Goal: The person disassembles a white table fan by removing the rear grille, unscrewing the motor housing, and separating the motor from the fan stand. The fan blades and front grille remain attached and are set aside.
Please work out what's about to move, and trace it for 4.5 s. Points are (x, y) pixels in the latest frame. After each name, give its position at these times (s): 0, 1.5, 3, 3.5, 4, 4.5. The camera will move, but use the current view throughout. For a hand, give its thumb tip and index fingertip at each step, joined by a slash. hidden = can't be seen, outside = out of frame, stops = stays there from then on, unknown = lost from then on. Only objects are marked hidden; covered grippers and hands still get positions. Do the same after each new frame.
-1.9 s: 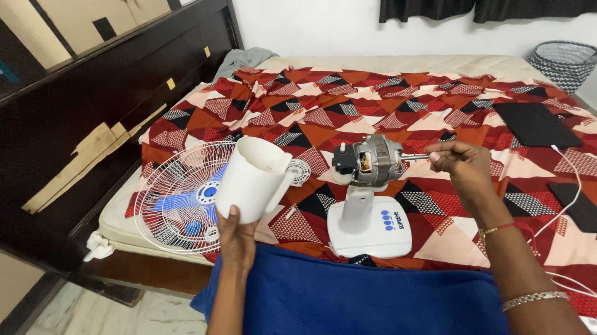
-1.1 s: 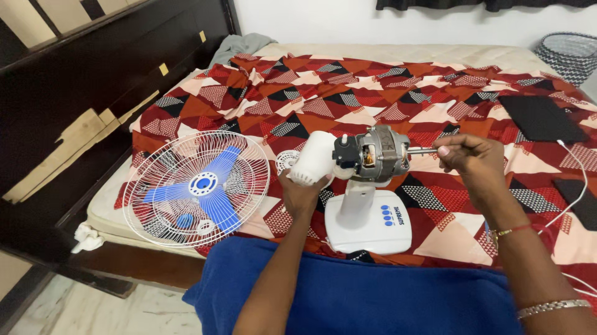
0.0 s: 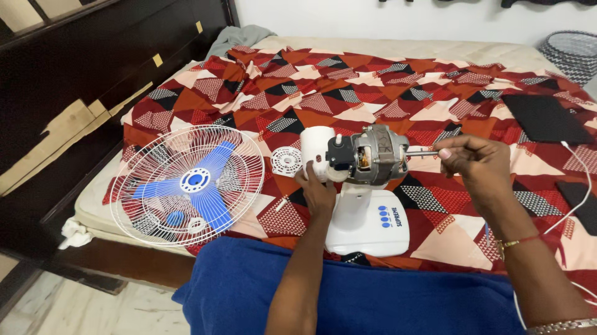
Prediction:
white plastic motor cover: (317, 152) (321, 137) stops
white fan stand with motor: (355, 200) (360, 200) (430, 183) (420, 198) (413, 202) (412, 201)
left hand: (331, 180)/(309, 159) (367, 177)/(354, 130) (368, 187)/(354, 170) (332, 217)/(332, 216) (319, 222)/(327, 225) (317, 219)/(322, 226)
right hand: (440, 152)/(436, 146) (383, 198)/(401, 172) (394, 190)/(402, 171) (388, 216)/(378, 196) (384, 222)/(373, 204) (382, 224)/(372, 205)

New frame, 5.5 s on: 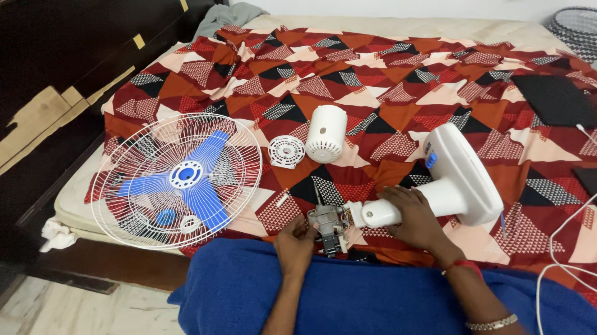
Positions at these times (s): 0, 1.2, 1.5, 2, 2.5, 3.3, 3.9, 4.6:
white fan stand with motor: (422, 200) (415, 199) (420, 201) (433, 185) (426, 190) (415, 184) (410, 186) (412, 188)
left hand: (317, 223)/(301, 214) (340, 218)/(319, 223) (339, 221)/(311, 215) (344, 229)/(309, 204) (320, 219)/(318, 200) (319, 228)/(339, 208) (325, 244)/(325, 195) (336, 223)/(314, 211)
right hand: (388, 229)/(377, 192) (407, 184)/(416, 186) (406, 187)/(436, 209) (435, 169)/(435, 169) (425, 180)/(428, 182) (417, 189)/(417, 171) (418, 187)/(427, 186) (384, 194)/(408, 195)

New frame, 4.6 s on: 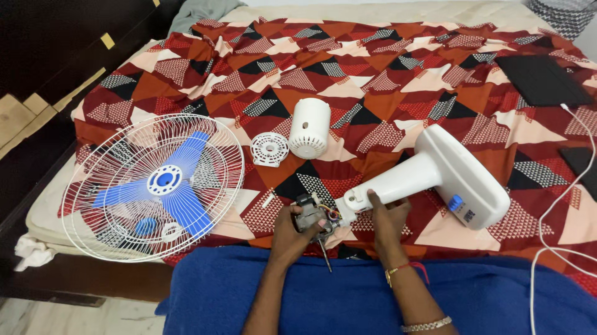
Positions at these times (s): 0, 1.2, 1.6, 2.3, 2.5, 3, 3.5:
white fan stand with motor: (399, 181) (398, 180) (398, 180) (397, 200) (399, 201) (403, 198) (399, 191)
left hand: (323, 222)/(299, 211) (331, 233)/(296, 196) (328, 240)/(298, 195) (332, 234)/(302, 188) (351, 228)/(346, 193) (352, 236)/(355, 197) (349, 229)/(349, 196)
right hand: (371, 189)/(396, 188) (390, 193)/(401, 187) (358, 203)/(361, 190) (350, 223)/(361, 203) (352, 222)/(362, 202) (350, 220)/(363, 203) (346, 216)/(356, 203)

